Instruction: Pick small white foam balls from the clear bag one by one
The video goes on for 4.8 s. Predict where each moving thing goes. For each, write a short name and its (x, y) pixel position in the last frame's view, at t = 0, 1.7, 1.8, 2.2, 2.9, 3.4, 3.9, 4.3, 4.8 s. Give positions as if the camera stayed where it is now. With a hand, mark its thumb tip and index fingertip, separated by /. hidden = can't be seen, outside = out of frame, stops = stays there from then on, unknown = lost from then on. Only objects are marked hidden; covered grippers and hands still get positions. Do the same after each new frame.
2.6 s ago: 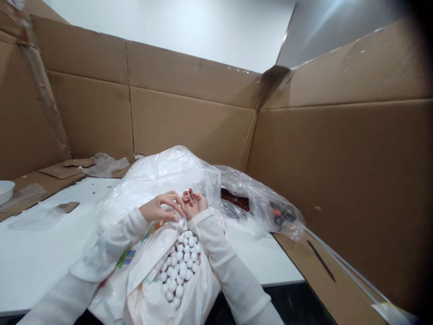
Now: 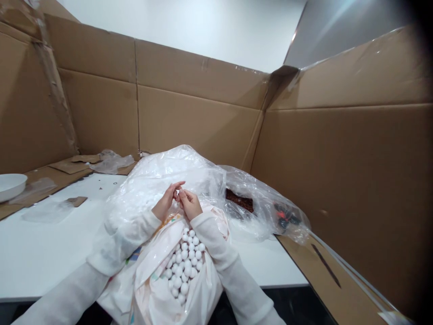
left hand: (172, 184)/(183, 182) (180, 194)/(178, 195) (180, 195)/(177, 196) (181, 197)/(177, 195) (184, 222)/(190, 216) (161, 195)/(164, 196) (165, 194)/(167, 191) (181, 191)/(181, 187) (182, 193)/(183, 191)
right hand: (180, 189)/(180, 201) (184, 188)/(182, 196) (184, 189)/(180, 197) (183, 190)/(181, 198) (196, 191)/(196, 187) (196, 187)/(199, 188) (195, 187)/(195, 188) (188, 187)/(189, 189) (188, 187)/(189, 193)

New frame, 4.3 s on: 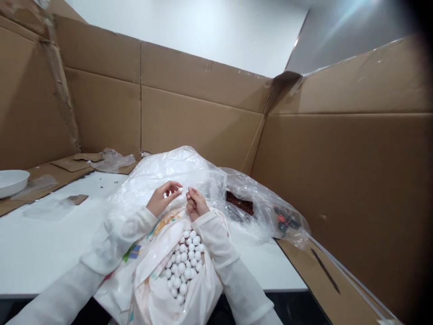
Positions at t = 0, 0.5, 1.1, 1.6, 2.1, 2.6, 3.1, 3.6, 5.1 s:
left hand: (181, 192)/(181, 188) (183, 194)/(184, 191) (183, 196)/(183, 196) (183, 195)/(183, 193) (182, 193)/(182, 191) (183, 195)/(182, 193) (183, 196)/(183, 194) (181, 212)/(188, 212) (173, 195)/(172, 194)
right hand: (189, 188)/(190, 189) (189, 188)/(189, 194) (188, 190)/(191, 196) (192, 186)/(186, 189) (187, 187)/(180, 197) (187, 188)/(187, 203) (186, 190)/(184, 201) (192, 197)/(193, 192) (186, 199)/(190, 191)

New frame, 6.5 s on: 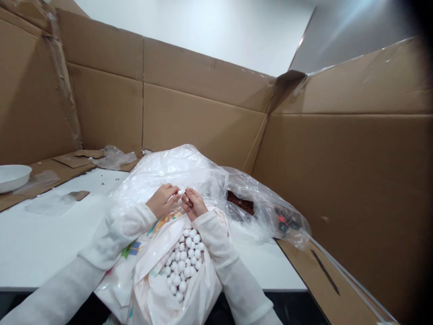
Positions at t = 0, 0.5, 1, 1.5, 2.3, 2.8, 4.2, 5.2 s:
left hand: (181, 194)/(179, 199) (181, 196)/(180, 199) (182, 196)/(181, 198) (182, 196)/(180, 200) (181, 197)/(184, 202) (171, 196)/(170, 196) (182, 193)/(182, 191) (181, 194)/(180, 194)
right hand: (187, 189)/(188, 194) (186, 188)/(187, 196) (186, 190)/(186, 194) (186, 191)/(187, 198) (193, 199)/(195, 190) (189, 191)/(192, 187) (188, 189)/(186, 191) (184, 189)/(185, 199)

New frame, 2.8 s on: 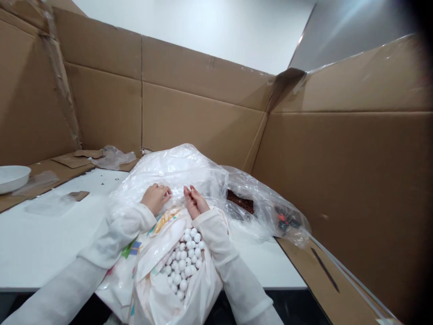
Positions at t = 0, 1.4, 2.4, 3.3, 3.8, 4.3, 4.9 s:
left hand: (170, 196)/(170, 196) (182, 193)/(182, 191) (181, 194)/(180, 194) (182, 193)/(182, 190) (180, 190)/(178, 189) (181, 192)/(179, 190) (184, 200)/(186, 196)
right hand: (189, 190)/(192, 187) (188, 188)/(186, 191) (184, 189)/(185, 198) (188, 188)/(187, 189) (187, 187)/(186, 189) (190, 185)/(188, 191) (189, 186)/(188, 192)

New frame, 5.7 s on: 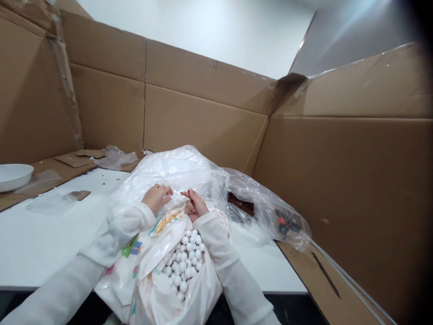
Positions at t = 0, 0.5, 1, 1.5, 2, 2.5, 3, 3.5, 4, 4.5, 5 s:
small white foam ball: hidden (177, 189) (184, 194) (184, 195) (183, 191) (184, 193) (183, 194) hidden hidden hidden hidden
left hand: (170, 198)/(173, 196) (178, 191)/(176, 189) (184, 195)/(181, 193) (184, 197)/(181, 195) (182, 194)/(181, 191) (183, 195)/(183, 191) (185, 196)/(184, 194) (180, 207)/(186, 211) (171, 199)/(174, 199) (170, 194)/(171, 195) (182, 194)/(182, 191)
right hand: (190, 188)/(188, 192) (190, 188)/(187, 192) (189, 187)/(191, 193) (187, 191)/(187, 193) (195, 185)/(188, 190) (190, 186)/(186, 208) (187, 189)/(184, 202) (196, 198)/(196, 192) (189, 196)/(195, 189) (197, 184)/(195, 194) (196, 185)/(189, 190)

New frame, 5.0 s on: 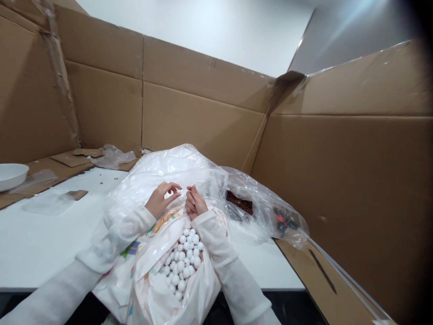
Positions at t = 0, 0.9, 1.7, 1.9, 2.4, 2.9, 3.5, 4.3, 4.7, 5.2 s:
left hand: (180, 193)/(181, 190) (182, 196)/(180, 194) (181, 196)/(178, 196) (182, 196)/(180, 195) (181, 194)/(179, 192) (183, 194)/(181, 193) (172, 189)/(175, 190) (172, 190)/(173, 185) (179, 192)/(179, 190) (181, 194)/(181, 191)
right hand: (194, 184)/(187, 189) (186, 189)/(187, 195) (184, 190)/(184, 196) (185, 189)/(185, 192) (181, 189)/(179, 198) (182, 190)/(177, 197) (197, 202)/(197, 188) (191, 197)/(195, 188) (193, 185)/(193, 186) (193, 185)/(192, 188)

